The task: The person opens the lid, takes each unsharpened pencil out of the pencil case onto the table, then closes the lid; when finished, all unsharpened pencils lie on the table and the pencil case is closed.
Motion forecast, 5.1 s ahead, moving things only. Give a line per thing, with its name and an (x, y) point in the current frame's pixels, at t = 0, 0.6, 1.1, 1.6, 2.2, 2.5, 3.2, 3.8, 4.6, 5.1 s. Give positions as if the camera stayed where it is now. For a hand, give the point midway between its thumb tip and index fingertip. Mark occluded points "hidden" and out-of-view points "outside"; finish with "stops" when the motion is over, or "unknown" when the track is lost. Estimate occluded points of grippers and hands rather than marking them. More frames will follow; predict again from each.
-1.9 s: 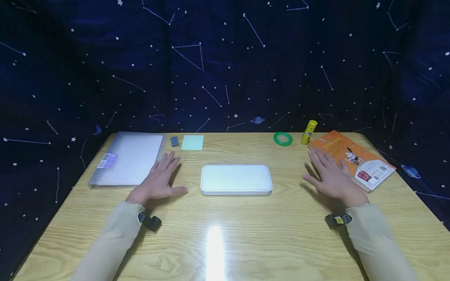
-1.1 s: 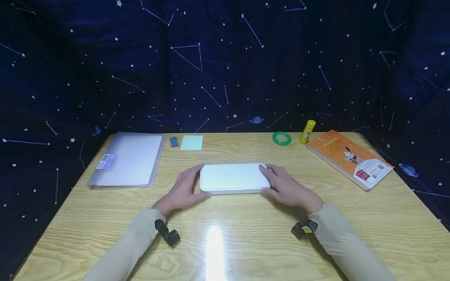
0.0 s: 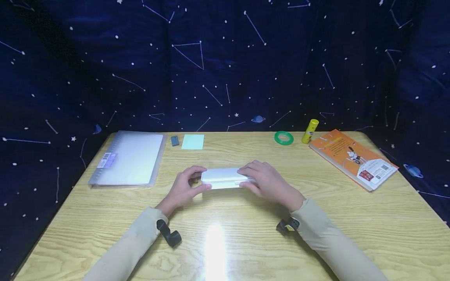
dark unsharpened pencil: hidden hidden hidden hidden hidden hidden hidden hidden (240, 176) (285, 174)
right hand: (244, 178) (242, 175) (242, 175) (241, 175) (243, 168) (243, 147) (248, 138) (244, 181) (248, 177) (292, 175)

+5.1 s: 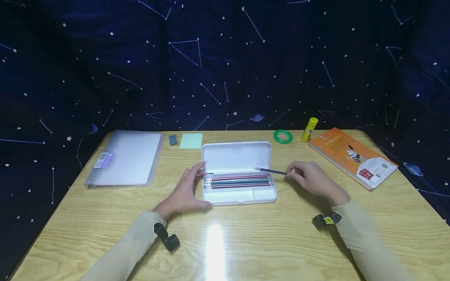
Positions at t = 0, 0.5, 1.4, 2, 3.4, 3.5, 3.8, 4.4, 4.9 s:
dark unsharpened pencil: (284, 173) (305, 176) (301, 171) stops
green unsharpened pencil: hidden hidden hidden (236, 181) (235, 190) (235, 190) (236, 189) (289, 181) (304, 185)
right hand: (291, 175) (311, 177) (256, 178) (242, 179) (246, 188) (240, 190) (238, 189) (291, 182) (304, 185)

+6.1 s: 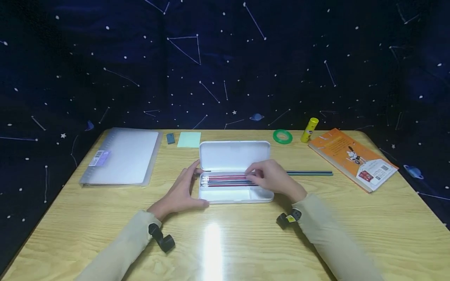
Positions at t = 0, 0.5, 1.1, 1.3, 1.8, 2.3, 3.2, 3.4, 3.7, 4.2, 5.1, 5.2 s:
dark green unsharpened pencil: hidden (235, 182) (239, 179) (258, 176) (302, 181) (302, 178) stops
red unsharpened pencil: hidden hidden hidden hidden (235, 177) (235, 177) (235, 177) (235, 177) (235, 178) (235, 178) (258, 178) (272, 179)
right hand: (252, 177) (241, 183) (250, 178) (268, 177) (309, 183) (310, 179) (260, 176) (252, 178) (248, 180) (246, 181) (271, 178) (283, 178)

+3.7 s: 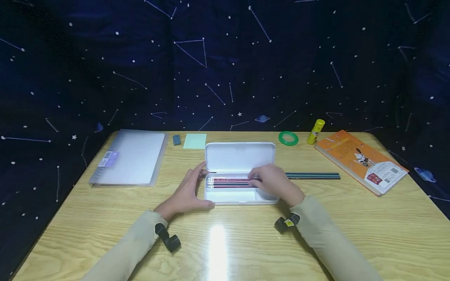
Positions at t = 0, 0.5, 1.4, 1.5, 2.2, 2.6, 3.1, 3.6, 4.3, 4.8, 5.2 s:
red unsharpened pencil: (240, 179) (240, 180) (263, 179) (277, 180) (310, 183) (309, 180) stops
red unsharpened pencil: hidden hidden (240, 182) (240, 182) (240, 182) (240, 182) (240, 182) (240, 181) (244, 176) (296, 182) (314, 188)
right hand: (253, 181) (252, 182) (277, 179) (289, 180) (323, 182) (323, 176) (285, 176) (257, 182) (263, 177) (310, 182) (329, 187)

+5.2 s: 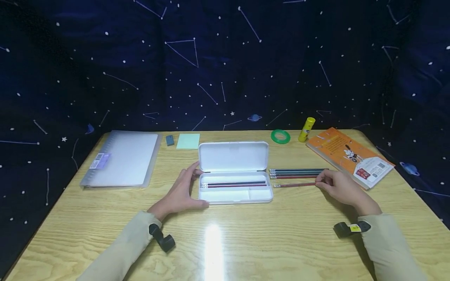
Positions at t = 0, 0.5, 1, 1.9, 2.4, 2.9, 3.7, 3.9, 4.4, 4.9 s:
dark unsharpened pencil: (233, 183) (233, 183) (233, 183) (233, 182) (239, 176) (283, 179) (302, 181) stops
right hand: (320, 183) (317, 178) (277, 175) (249, 180) (258, 177) (298, 181) (319, 180) (317, 177) (280, 180) (255, 185)

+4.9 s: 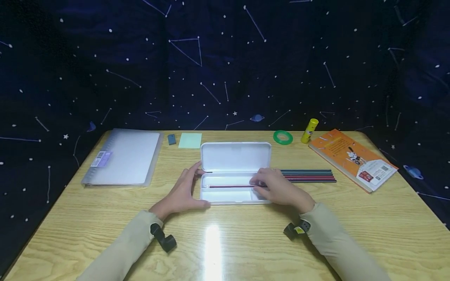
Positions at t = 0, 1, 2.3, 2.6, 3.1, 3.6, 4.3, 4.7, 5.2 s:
red unsharpened pencil: (236, 187) (253, 183) (304, 182) stops
dark blue unsharpened pencil: hidden (236, 184) (236, 184) (236, 184) (236, 184) (236, 182) (273, 179) (305, 188) (305, 185)
right hand: (257, 186) (275, 185) (321, 180) (298, 176) (252, 181) (249, 182) (288, 182) (319, 190) (321, 183)

